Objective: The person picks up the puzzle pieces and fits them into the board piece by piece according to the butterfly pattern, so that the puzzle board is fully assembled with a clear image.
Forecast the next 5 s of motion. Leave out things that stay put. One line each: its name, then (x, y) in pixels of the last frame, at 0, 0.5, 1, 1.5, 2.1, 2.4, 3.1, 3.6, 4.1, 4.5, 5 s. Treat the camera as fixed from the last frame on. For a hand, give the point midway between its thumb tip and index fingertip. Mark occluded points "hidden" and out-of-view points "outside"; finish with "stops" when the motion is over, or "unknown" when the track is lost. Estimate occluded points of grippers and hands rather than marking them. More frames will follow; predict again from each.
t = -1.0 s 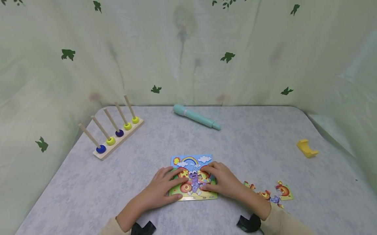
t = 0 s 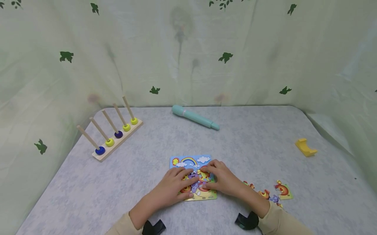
right hand: (196, 178) (195, 177) (197, 177) (197, 177) (198, 177) (199, 176) (199, 175) (200, 173) (201, 175) (205, 176) (201, 175)

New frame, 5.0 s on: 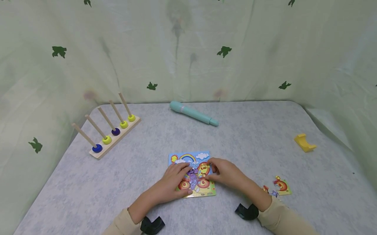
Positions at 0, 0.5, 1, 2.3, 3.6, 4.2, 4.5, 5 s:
green corner puzzle piece: (247, 189) (247, 189) (247, 189) (247, 189) (245, 185) (211, 182) (189, 182) (180, 185)
left hand: (187, 179) (189, 181) (188, 181) (168, 180) unknown
right hand: (200, 172) (199, 172) (198, 172) (234, 176) (234, 185) (201, 182) (179, 183) (169, 186)

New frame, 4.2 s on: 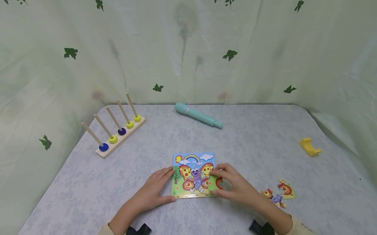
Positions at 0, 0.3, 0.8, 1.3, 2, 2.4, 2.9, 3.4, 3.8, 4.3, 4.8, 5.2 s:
green corner puzzle piece: (216, 183) (194, 183) (184, 186) stops
purple butterfly body puzzle piece: (275, 198) (275, 198) (275, 198) (275, 198) (275, 198) (275, 198) (275, 198) (275, 198) (272, 196) (269, 196) (266, 195) (247, 186)
right hand: (205, 183) (184, 184) (173, 186) (173, 184) (177, 182) (188, 178) (240, 181) (261, 197) (260, 195) (257, 193) (254, 195) (235, 186)

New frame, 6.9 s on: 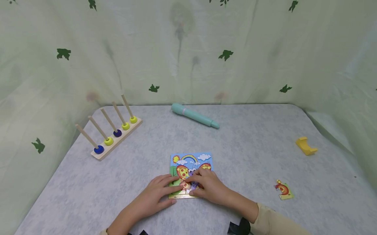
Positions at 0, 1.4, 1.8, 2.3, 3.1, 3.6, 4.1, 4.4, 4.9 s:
red wing corner puzzle piece: (284, 190) (284, 190) (284, 190) (283, 190) (281, 189) (275, 187) (232, 181) (213, 184) (206, 186)
right hand: (181, 187) (263, 178) (277, 187) (274, 189) (272, 188) (266, 184) (224, 179) (206, 183) (199, 185)

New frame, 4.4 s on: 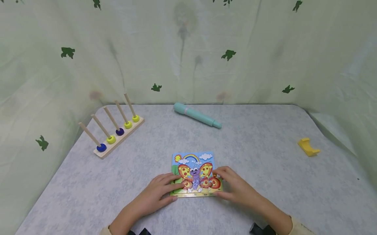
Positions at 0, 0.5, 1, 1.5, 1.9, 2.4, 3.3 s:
red wing corner puzzle piece: (215, 183) (208, 185) stops
left hand: (176, 191) (176, 191) (188, 195) (192, 196) (192, 195) (192, 196) (190, 192)
right hand: (207, 182) (200, 185) (200, 185) (198, 185) (197, 184) (200, 183) (201, 179)

